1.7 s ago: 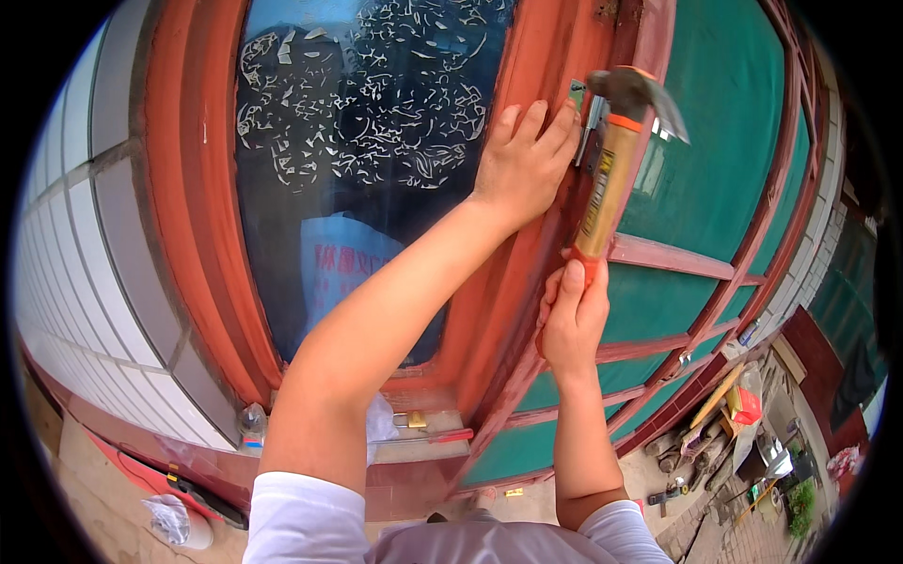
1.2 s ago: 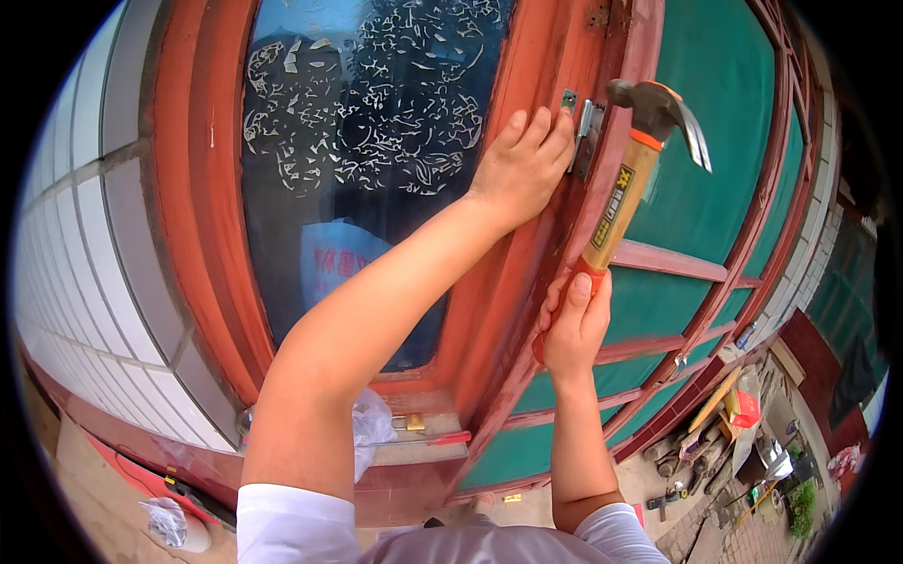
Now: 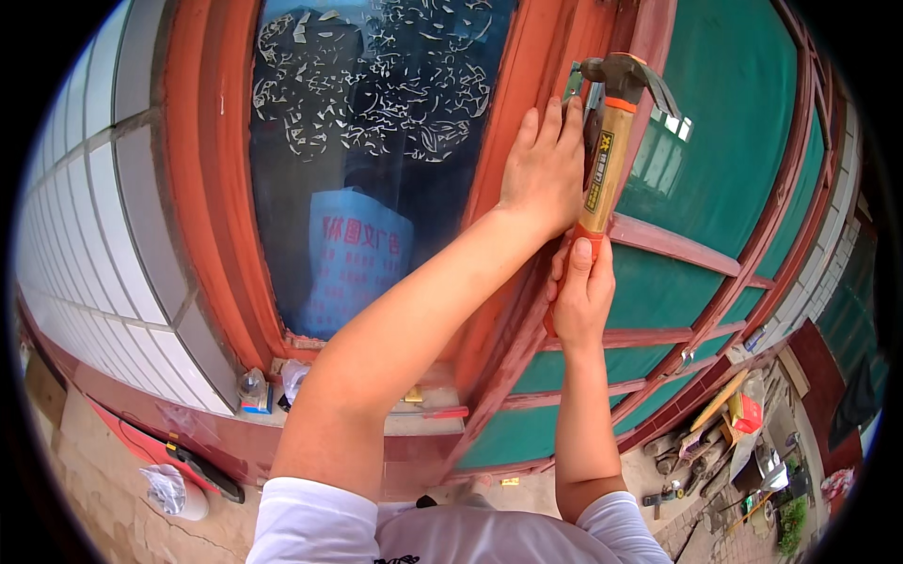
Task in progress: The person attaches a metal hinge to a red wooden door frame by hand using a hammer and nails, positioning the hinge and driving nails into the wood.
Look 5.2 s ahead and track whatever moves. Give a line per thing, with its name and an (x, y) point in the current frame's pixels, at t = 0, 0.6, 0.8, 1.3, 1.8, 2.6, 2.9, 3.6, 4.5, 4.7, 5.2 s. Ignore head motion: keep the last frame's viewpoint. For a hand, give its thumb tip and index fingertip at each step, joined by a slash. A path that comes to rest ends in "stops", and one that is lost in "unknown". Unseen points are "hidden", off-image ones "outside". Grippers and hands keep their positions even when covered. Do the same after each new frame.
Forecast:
claw hammer with wooden and orange handle: (601, 180) (610, 162) (635, 193) (611, 175) (613, 192) (639, 197) (608, 184) (614, 176) (609, 174) (621, 181) (610, 169)
left hand: (595, 171)/(575, 115) (609, 182)/(579, 113) (599, 182)/(574, 119) (596, 185)/(569, 116) (593, 199)/(570, 133) (594, 205)/(572, 132) unknown
right hand: (581, 239)/(566, 237) (594, 230)/(591, 230) (592, 254)/(584, 249) (589, 230)/(585, 231) (592, 249)/(578, 255) (592, 243)/(578, 239) (578, 255)/(570, 254) (591, 244)/(583, 240) (589, 232)/(584, 229) (587, 238)/(579, 239) (599, 226)/(587, 231)

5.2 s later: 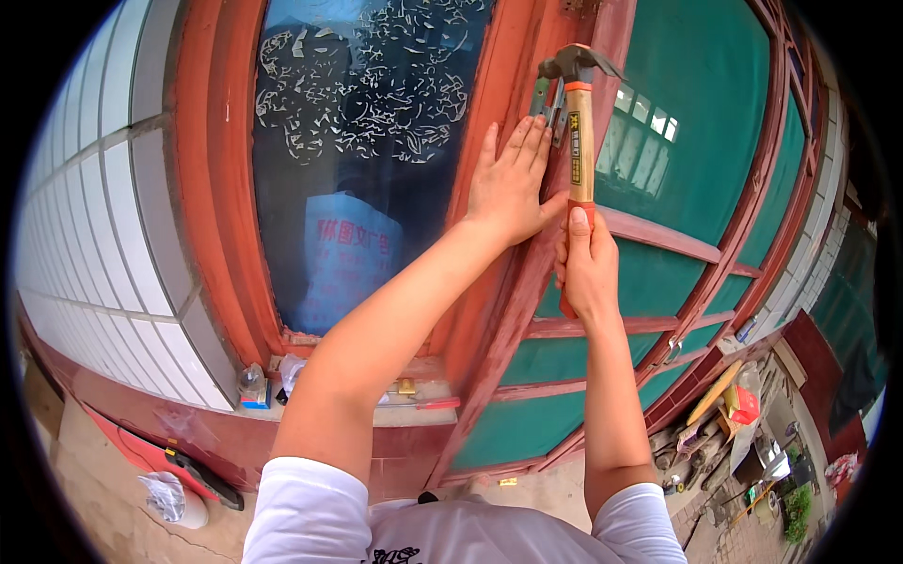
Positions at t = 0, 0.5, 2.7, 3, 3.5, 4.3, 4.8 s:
claw hammer with wooden and orange handle: (581, 162) (578, 163) hidden hidden hidden (734, 257) (729, 264)
small dark nail: hidden hidden hidden hidden hidden (447, 260) (543, 135)

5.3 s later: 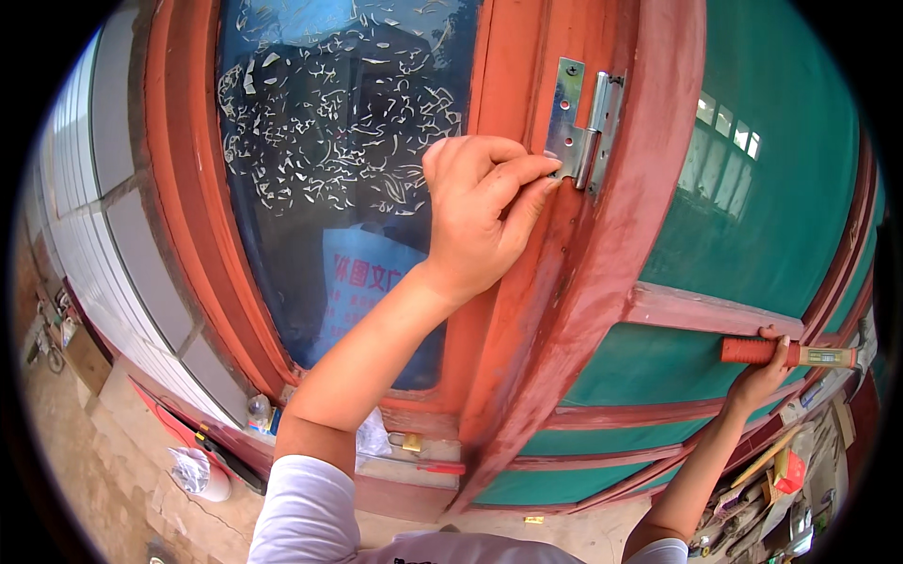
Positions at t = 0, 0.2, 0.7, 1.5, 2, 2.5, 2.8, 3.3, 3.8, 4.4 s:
claw hammer with wooden and orange handle: (811, 355) (810, 357) (812, 360) (812, 355) (810, 366) (732, 460) (600, 379) (588, 321) (586, 320) (610, 350)
left hand: (545, 185)/(546, 169) (545, 184)/(548, 168) (547, 183)/(551, 171) (545, 186)/(545, 170) (554, 189)/(557, 173) (556, 186)/(555, 172) (556, 183)/(556, 170) (559, 185)/(561, 171) (554, 182)/(563, 167) (548, 423)/(579, 388)
right hand: (786, 339)/(782, 335) (786, 341)/(780, 335) (786, 345)/(780, 336) (789, 346)/(777, 336) (787, 355)/(774, 351) (650, 477)/(652, 475) (532, 444)/(545, 440) (544, 389)/(533, 390) (546, 389)/(538, 387) (560, 426)/(560, 390)

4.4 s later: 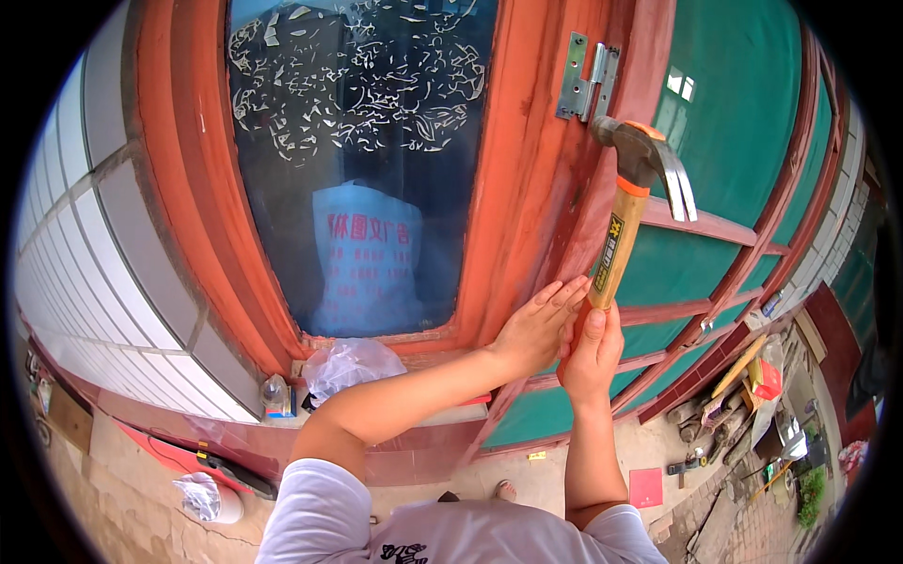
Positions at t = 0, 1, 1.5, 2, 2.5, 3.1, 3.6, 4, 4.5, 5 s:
claw hammer with wooden and orange handle: (617, 245) (594, 233) (587, 234) (595, 233) (599, 238) (613, 283) (575, 207) (583, 208) (628, 280) (609, 269)
right hand: (594, 310)/(579, 287) (553, 292)/(551, 284) (543, 309)/(549, 294) (549, 291)/(549, 282) (544, 283)/(582, 276) (549, 312)/(566, 274) (533, 283)/(570, 284) (544, 280)/(565, 276) (556, 305)/(554, 282) (576, 325)/(557, 303)

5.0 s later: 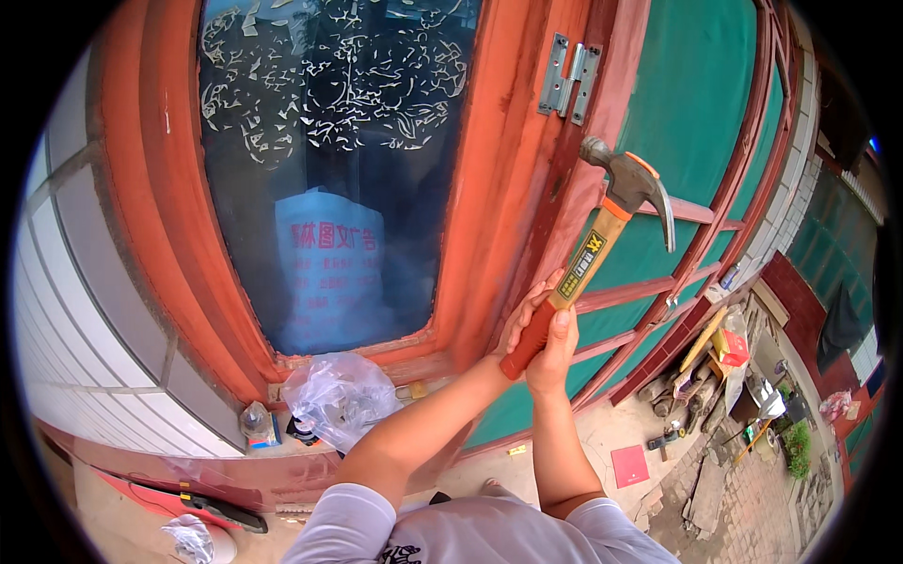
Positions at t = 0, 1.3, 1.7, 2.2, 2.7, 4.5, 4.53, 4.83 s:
claw hammer with wooden and orange handle: (590, 254) (582, 227) (575, 213) (597, 240) (557, 196) (534, 185) (551, 200) (551, 191)
left hand: (566, 325)/(562, 287) (516, 337)/(495, 314) (507, 327)/(490, 309) (506, 329)/(488, 306) (510, 324)/(490, 308) (526, 350)/(537, 317) stops
right hand: (565, 310)/(540, 292) (545, 274)/(526, 266) (534, 259)/(521, 260) (549, 272)/(530, 265) (538, 250)/(521, 257) (523, 251)/(514, 254) (526, 255)/(515, 260) (526, 240)/(520, 248)

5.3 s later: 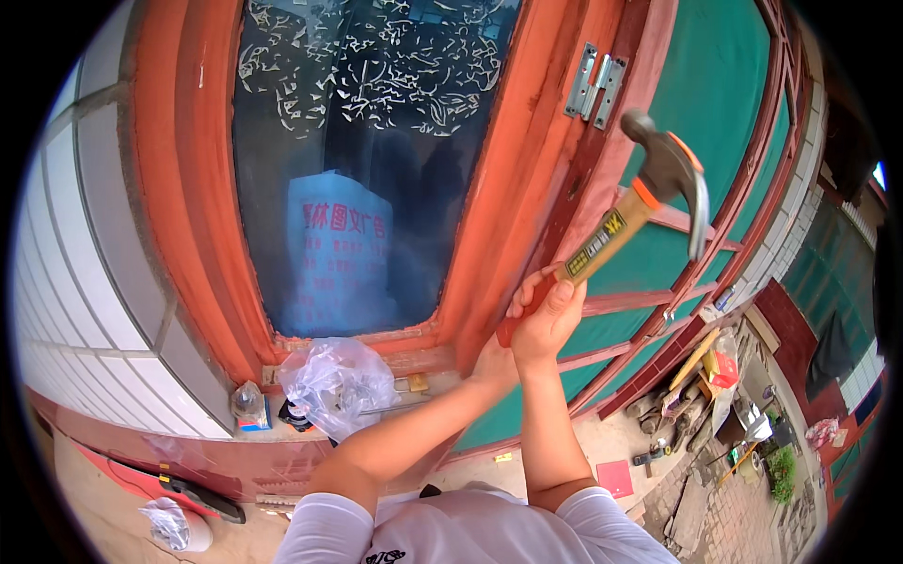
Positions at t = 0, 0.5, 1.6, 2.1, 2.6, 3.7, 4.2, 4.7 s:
claw hammer with wooden and orange handle: (605, 237) (575, 194) (586, 191) (612, 232) (613, 387) (621, 170) (645, 149) (682, 356)
left hand: (519, 325)/(530, 304) (537, 346)/(545, 325) (529, 349)/(535, 325) (527, 354)/(534, 315) (532, 336)/(524, 286) (542, 336)/(543, 294) (542, 340)/(544, 301) (516, 470)/(519, 456)
right hand: (570, 278)/(547, 271) (551, 239)/(541, 244) (561, 237)/(548, 245) (588, 276)/(561, 280) (600, 428)/(585, 425) (609, 235)/(589, 238) (627, 197)/(594, 204) (649, 379)/(645, 382)

